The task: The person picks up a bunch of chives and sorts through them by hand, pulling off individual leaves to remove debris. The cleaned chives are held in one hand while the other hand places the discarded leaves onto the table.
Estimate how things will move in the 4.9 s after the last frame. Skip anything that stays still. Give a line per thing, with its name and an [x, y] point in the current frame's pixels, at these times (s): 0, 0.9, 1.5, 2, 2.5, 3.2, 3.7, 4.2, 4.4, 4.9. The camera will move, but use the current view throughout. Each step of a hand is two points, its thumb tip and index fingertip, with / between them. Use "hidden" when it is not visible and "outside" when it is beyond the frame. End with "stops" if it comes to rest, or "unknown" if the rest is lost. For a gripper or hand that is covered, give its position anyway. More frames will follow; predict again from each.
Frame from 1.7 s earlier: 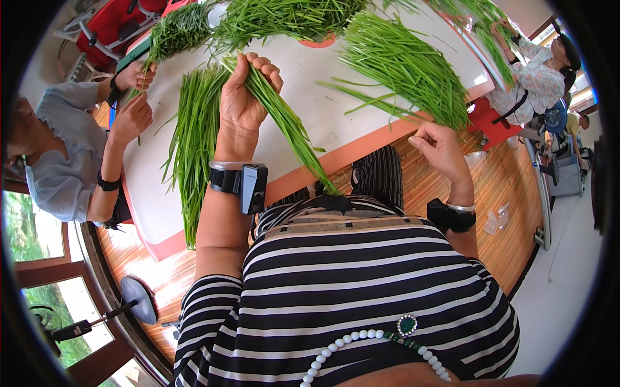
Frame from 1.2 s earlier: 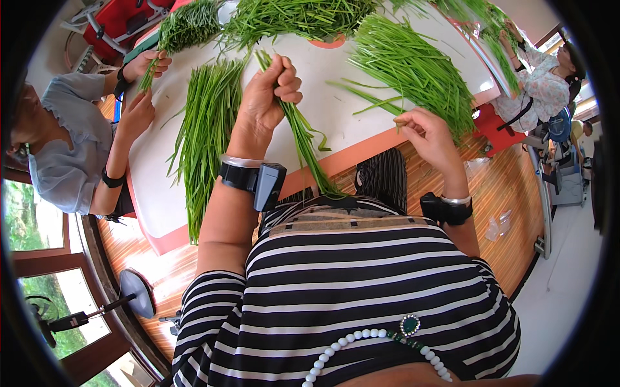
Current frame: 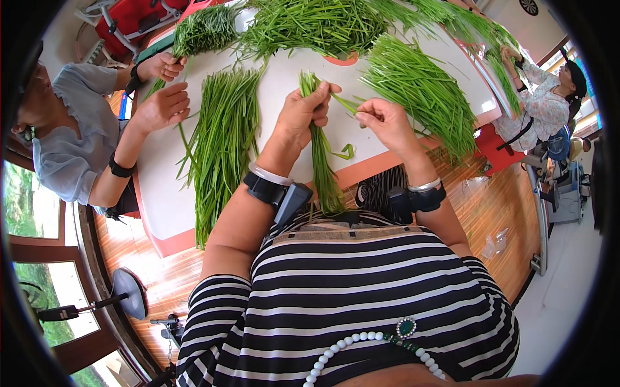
bunch of green chives: [320, 145] [318, 143] [323, 153] [324, 147] [325, 146] [328, 142] [302, 120] [311, 145] [314, 147] [316, 149]
single chive stalk: hidden [377, 114] [363, 148] [345, 162] hidden hidden hidden hidden hidden hidden
left hand: [327, 82]/[336, 89] [313, 75]/[321, 85] [335, 92]/[342, 101] [330, 85]/[334, 99] [331, 87]/[334, 100] [334, 87]/[343, 88] [258, 58]/[270, 65] [305, 71]/[313, 85] [317, 77]/[321, 91] [326, 83]/[328, 96]
right hand: [359, 111]/[360, 110] [389, 120]/[392, 117] [359, 129]/[362, 128] [398, 97]/[399, 95] [389, 94]/[394, 93] [354, 111]/[359, 105] [391, 124]/[394, 116] [397, 109]/[400, 108] [398, 104]/[401, 101] [394, 95]/[400, 93]

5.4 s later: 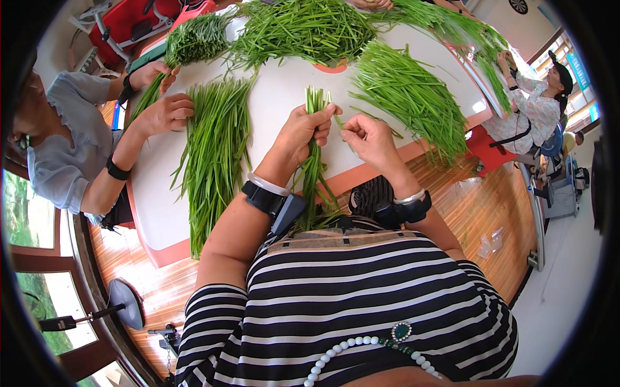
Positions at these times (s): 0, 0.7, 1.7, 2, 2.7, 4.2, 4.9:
bunch of green chives: [314, 158] [315, 152] [303, 146] [308, 148] [314, 151] [309, 147] [316, 146]
left hand: [333, 102]/[339, 108] [319, 95]/[324, 104] [279, 78]/[287, 81] [288, 81]/[295, 83] [309, 89]/[315, 93] [296, 84]/[303, 91] [313, 87]/[323, 87]
right hand: [344, 129]/[348, 128] [390, 85]/[388, 81] [350, 159]/[357, 160] [391, 130]/[394, 128] [385, 108]/[387, 106] [406, 76]/[407, 69] [341, 90]/[346, 85]

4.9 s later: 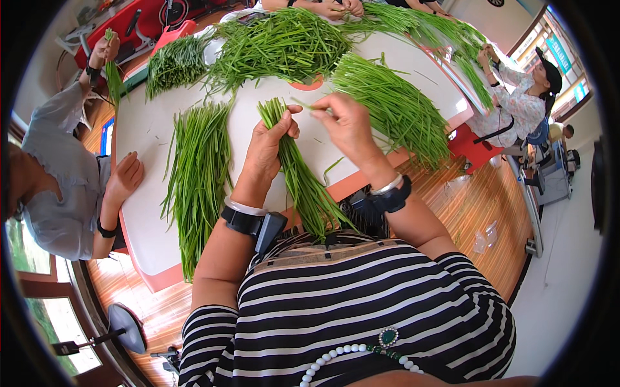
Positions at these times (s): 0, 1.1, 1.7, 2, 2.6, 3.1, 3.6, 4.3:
bunch of green chives: [295, 166] [293, 172] [296, 175] [289, 169] [293, 173] [298, 177] [285, 170] [272, 165]
single chive stalk: hidden hidden hidden hidden [352, 132] [331, 150] [323, 143] hidden
left hand: [289, 108]/[299, 107] [279, 107]/[290, 110] [296, 113]/[301, 118] [274, 105]/[282, 111] [290, 111]/[294, 119] [306, 119]/[312, 123] [274, 106]/[282, 109] [237, 98]/[245, 103]
right hand: [317, 109]/[321, 103] [387, 124]/[387, 123] [316, 150]/[317, 155] [354, 158]/[354, 160] [349, 121]/[352, 119] [322, 132]/[321, 135] [339, 148]/[334, 150] [371, 137]/[366, 139]

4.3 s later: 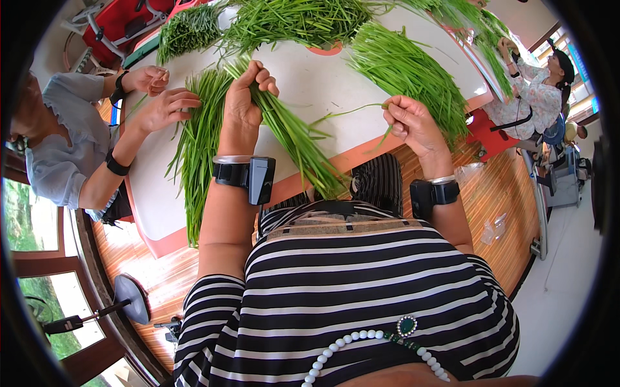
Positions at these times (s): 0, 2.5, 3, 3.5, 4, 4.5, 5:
bunch of green chives: [287, 126] [307, 138] [286, 125] [301, 135] [308, 134] stops
left hand: [253, 57]/[261, 63] [311, 76]/[318, 80] [273, 56]/[282, 64] [307, 69]/[318, 71] [310, 70]/[316, 78] [309, 70]/[312, 81] [320, 78]/[326, 79]
right hand: [391, 103]/[385, 105] [341, 111]/[342, 106] [345, 106]/[349, 100] [349, 89]/[347, 93] [389, 65]/[392, 63] [395, 64]/[401, 60] [329, 87]/[336, 83]

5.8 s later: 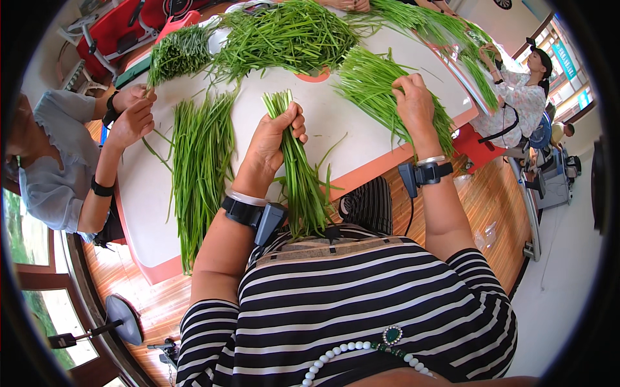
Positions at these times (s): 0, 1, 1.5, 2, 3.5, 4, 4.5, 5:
left hand: [293, 99]/[299, 109] [313, 111]/[313, 116] [302, 104]/[309, 113] [306, 106]/[315, 107] [301, 103]/[303, 114] [303, 103]/[310, 111] [313, 107]/[318, 110] [276, 96]/[283, 99]
right hand: [396, 88]/[396, 82] [321, 126]/[321, 126] [387, 92]/[391, 89] [351, 110]/[352, 109] [381, 88]/[383, 85] [369, 93]/[367, 94] [321, 118]/[321, 121] [358, 134]/[359, 139]

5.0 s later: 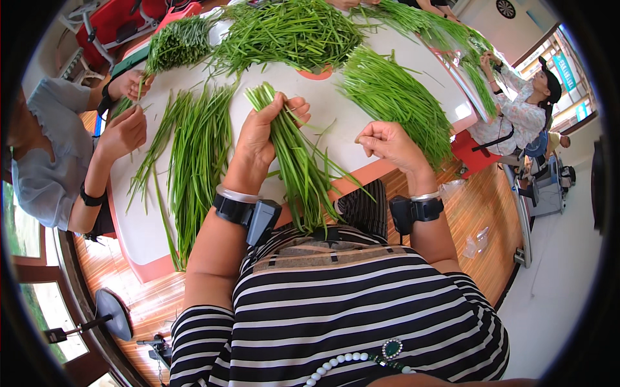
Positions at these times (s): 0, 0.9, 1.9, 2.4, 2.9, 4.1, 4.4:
bunch of green chives: [294, 155] [298, 160] [301, 161] [303, 162] [301, 159] [313, 158] [324, 154]
left hand: [279, 91]/[286, 94] [293, 96]/[298, 105] [303, 98]/[310, 101] [301, 97]/[305, 108] [302, 97]/[304, 108] [313, 87]/[316, 98] [322, 86]/[328, 93]
right hand: [361, 135]/[361, 140] [393, 91]/[396, 85] [321, 129]/[320, 123] [392, 94]/[395, 83] [394, 84]/[396, 79] [391, 94]/[391, 92] [390, 93]/[393, 90]

